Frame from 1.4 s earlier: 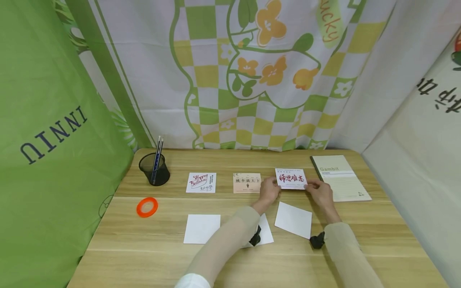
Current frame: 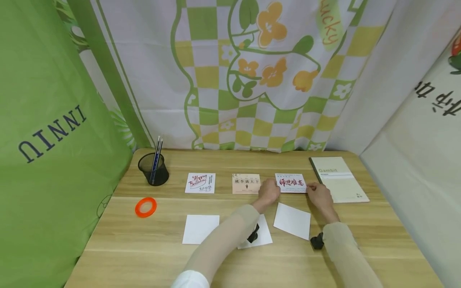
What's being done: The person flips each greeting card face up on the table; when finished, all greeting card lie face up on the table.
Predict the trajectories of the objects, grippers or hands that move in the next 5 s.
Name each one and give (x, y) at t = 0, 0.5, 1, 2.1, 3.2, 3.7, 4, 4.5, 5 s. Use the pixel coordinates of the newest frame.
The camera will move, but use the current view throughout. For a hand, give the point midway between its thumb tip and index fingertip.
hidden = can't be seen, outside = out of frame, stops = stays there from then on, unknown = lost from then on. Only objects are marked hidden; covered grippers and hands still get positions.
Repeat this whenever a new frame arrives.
dark greeting card with flowers: (292, 221) (292, 221) (292, 221) (297, 223) (303, 218) (306, 219) (307, 219) (306, 218) (307, 213)
left hand: (279, 190) (283, 195) (284, 217) (287, 227) (287, 223) (288, 219) (293, 215) (294, 211) (291, 211)
right hand: (310, 187) (311, 190) (316, 206) (312, 217) (322, 221) stops

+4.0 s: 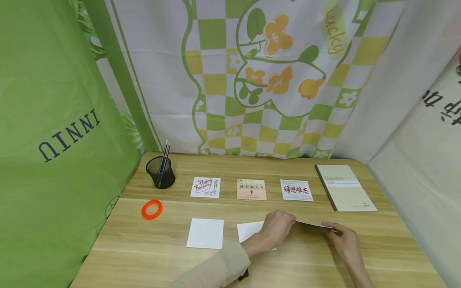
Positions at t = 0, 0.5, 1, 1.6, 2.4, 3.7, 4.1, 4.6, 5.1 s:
left hand: (297, 221) (299, 217) (295, 217) (295, 217) (294, 219) (287, 226) (264, 228) (250, 236) (247, 241)
right hand: (326, 226) (326, 227) (327, 226) (329, 224) (329, 225) (312, 223) (293, 221) (280, 223) (275, 224)

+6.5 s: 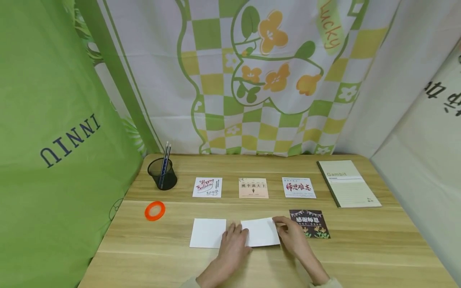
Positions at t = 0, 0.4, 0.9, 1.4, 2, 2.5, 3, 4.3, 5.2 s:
white birthday card with bold red Chinese characters: (261, 232) (260, 228) (261, 227) (261, 225) (260, 221) (260, 217) (259, 214) (256, 216) (256, 217)
left hand: (252, 240) (251, 240) (250, 229) (248, 224) (246, 220) (245, 218) (244, 214) (245, 222) (241, 220)

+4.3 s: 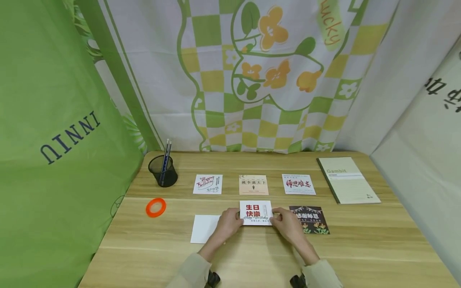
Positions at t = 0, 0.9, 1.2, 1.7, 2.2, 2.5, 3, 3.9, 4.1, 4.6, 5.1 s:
white birthday card with colorful picture: (207, 229) (207, 229) (207, 229) (207, 229) (207, 229) (207, 229) (211, 228) (211, 223) (211, 223) stops
left hand: (245, 219) (241, 217) (228, 210) (208, 221) (201, 234) (203, 232) (206, 230) (204, 228) (203, 226) (200, 224) (202, 219)
right hand: (274, 214) (274, 213) (264, 211) (245, 215) (236, 222) (233, 222) (229, 221) (231, 217) (231, 218) stops

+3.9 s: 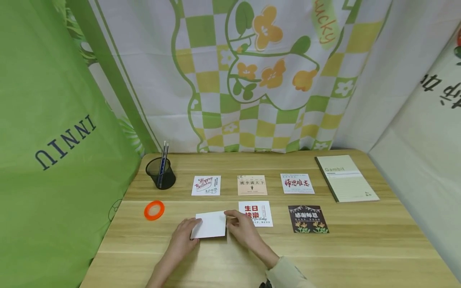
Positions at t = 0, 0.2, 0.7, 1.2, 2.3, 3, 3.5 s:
white birthday card with colorful picture: (210, 225) (210, 224) (210, 224) (211, 221) (211, 214) stops
left hand: (203, 230) (202, 228) (198, 226) (200, 221) (199, 216) stops

